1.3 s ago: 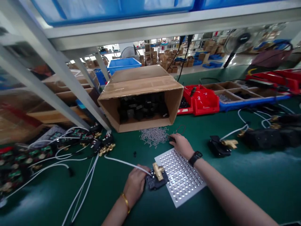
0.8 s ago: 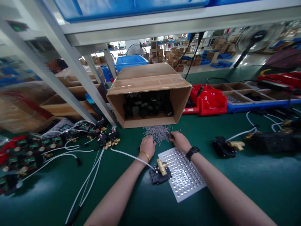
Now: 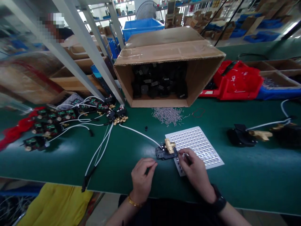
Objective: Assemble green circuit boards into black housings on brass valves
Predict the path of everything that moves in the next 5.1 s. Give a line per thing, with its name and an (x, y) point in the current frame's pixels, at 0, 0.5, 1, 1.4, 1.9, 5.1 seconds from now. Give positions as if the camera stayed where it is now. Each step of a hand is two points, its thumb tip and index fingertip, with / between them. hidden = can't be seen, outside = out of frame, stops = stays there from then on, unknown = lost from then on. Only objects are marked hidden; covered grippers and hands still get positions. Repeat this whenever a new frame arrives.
black tweezers: (187, 158) (184, 161) (184, 166) (181, 170) (185, 164) hidden
black brass valve assembly with white cable: (167, 150) (167, 149) (170, 148) (168, 148) (250, 106) (250, 106)
left hand: (154, 165)/(155, 166) (162, 162)/(164, 160) (165, 158)/(161, 162) (144, 145)/(145, 145) (141, 124)/(141, 119) (120, 121)/(108, 115)
right hand: (180, 155)/(179, 154) (182, 160)/(178, 160) (185, 163)/(176, 159) (183, 163)/(175, 159) (182, 162)/(179, 145) unknown

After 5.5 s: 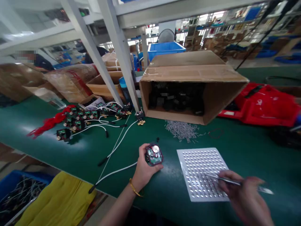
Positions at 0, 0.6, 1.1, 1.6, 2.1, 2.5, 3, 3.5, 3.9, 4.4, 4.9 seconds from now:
black tweezers: (238, 183) (216, 184) (210, 183) (213, 183) (214, 183) (196, 164) (197, 162) (197, 164) (196, 163) (188, 163) (175, 106)
black brass valve assembly with white cable: (154, 154) (166, 164) (181, 192) (182, 191) (172, 167) (173, 160) (171, 159) (171, 159) (171, 159) (170, 156) (170, 155)
left hand: (161, 165)/(149, 144) (170, 174)/(165, 155) (188, 219)/(188, 192) (189, 215)/(189, 191) (179, 189)/(171, 158) (178, 173)/(169, 151) (178, 171)/(167, 149) (178, 170)/(167, 149) (178, 170)/(167, 149) (173, 166)/(171, 155) (172, 167)/(164, 149)
right hand: (246, 172)/(217, 174) (201, 175)/(201, 175) (198, 176)/(197, 175) (197, 175)/(195, 177) (201, 175)/(202, 175) (191, 159)/(192, 162) (188, 158)/(188, 160) (186, 160)/(187, 160) (186, 159)/(186, 160) (186, 162)/(184, 160) (179, 109)/(179, 111)

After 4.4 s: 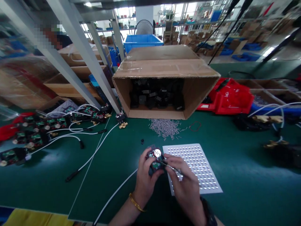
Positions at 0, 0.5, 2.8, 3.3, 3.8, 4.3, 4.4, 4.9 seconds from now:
black tweezers: (173, 168) (157, 105) (178, 170) (180, 154) (181, 142) (182, 134) (181, 133) (186, 148)
black brass valve assembly with white cable: (156, 160) (156, 159) (166, 166) (180, 165) (170, 160) stops
black plastic housing cover: hidden hidden (167, 166) (186, 168) (169, 165) stops
left hand: (160, 170)/(156, 159) (158, 172)/(149, 154) (162, 156)/(163, 154) (154, 179)/(150, 160) (130, 131)/(137, 128) (166, 141)/(167, 141) (166, 141)/(167, 142) (157, 151)/(155, 150)
right hand: (171, 167)/(169, 165) (162, 107)/(162, 109) (164, 174)/(166, 165) (186, 176)/(182, 166) (191, 176)/(176, 168) (180, 137)/(181, 137) (182, 137)/(182, 138) (180, 152)/(178, 151)

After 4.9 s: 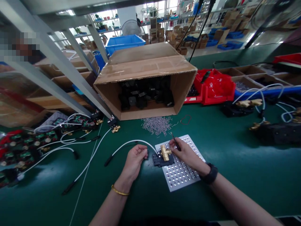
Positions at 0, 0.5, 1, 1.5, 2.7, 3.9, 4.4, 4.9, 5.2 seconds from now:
black tweezers: (176, 143) (177, 149) (170, 128) (189, 165) hidden hidden hidden (209, 168) (202, 157)
black brass valve assembly with white cable: (163, 156) (163, 157) (163, 156) (164, 156) (164, 156) (221, 121) (219, 117) (218, 113) (218, 113)
black brass valve assembly with white cable: (114, 124) (114, 124) (114, 124) (114, 124) (114, 124) (114, 124) (114, 124) (115, 132) (134, 162)
black plastic housing cover: (164, 161) (164, 162) (163, 161) (164, 161) (164, 162) (223, 129) hidden hidden hidden
left hand: (148, 150)/(147, 149) (152, 148)/(151, 149) (156, 152)/(158, 152) (151, 142)/(154, 140) (158, 170)/(160, 169) (239, 157)/(231, 114) (94, 139)/(93, 136) (121, 138)/(110, 128) (141, 177)/(131, 150)
right hand: (171, 147)/(169, 146) (174, 149)/(168, 149) (171, 134)/(170, 134) (177, 163)/(177, 163) (169, 165)/(167, 149) (211, 129)/(218, 123) unknown

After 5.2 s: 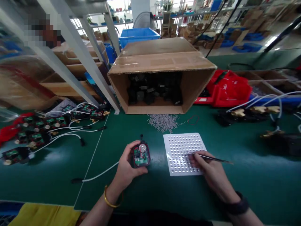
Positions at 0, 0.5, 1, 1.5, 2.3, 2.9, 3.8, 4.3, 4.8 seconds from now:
black tweezers: (211, 158) (197, 168) (195, 167) (195, 166) (183, 160) (182, 160) (181, 156) (184, 149) (187, 142)
black brass valve assembly with white cable: (141, 155) (166, 184) (166, 184) (159, 166) (159, 158) (158, 157) (156, 157) (158, 155) (159, 157)
left hand: (148, 169)/(139, 143) (173, 209)/(171, 182) (174, 204)/(171, 181) (168, 193)/(161, 156) (167, 172)/(154, 147) (167, 171)/(153, 147) (162, 167)/(157, 155) (157, 158)/(151, 145) unknown
right hand: (194, 155)/(195, 154) (183, 162)/(181, 163) (180, 161)/(178, 163) (181, 162)/(183, 163) (172, 157)/(173, 157) (170, 157)/(170, 158) (171, 157)/(170, 156) (145, 103)/(149, 93) (186, 154)/(189, 136)

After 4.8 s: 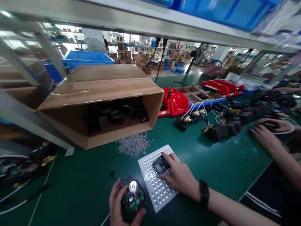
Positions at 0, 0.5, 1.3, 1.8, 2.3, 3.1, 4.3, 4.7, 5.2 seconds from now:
black tweezers: (160, 165) (160, 157) hidden hidden (146, 190) (149, 192) (179, 169) (160, 186) (155, 185)
black brass valve assembly with white cable: (135, 199) (136, 205) (138, 204) (138, 206) (127, 204) (132, 199) hidden (133, 198) (133, 196)
black plastic housing cover: (161, 164) (162, 171) (145, 195) (141, 200) (131, 201) (134, 196) (158, 174) stops
right hand: (163, 175)/(161, 153) (156, 169)/(151, 163) (144, 197)/(137, 181) (141, 199)/(135, 182) (135, 214)/(132, 197) (138, 213)/(136, 191) (182, 160)/(173, 173) (149, 193)/(149, 189) (142, 199)/(142, 196)

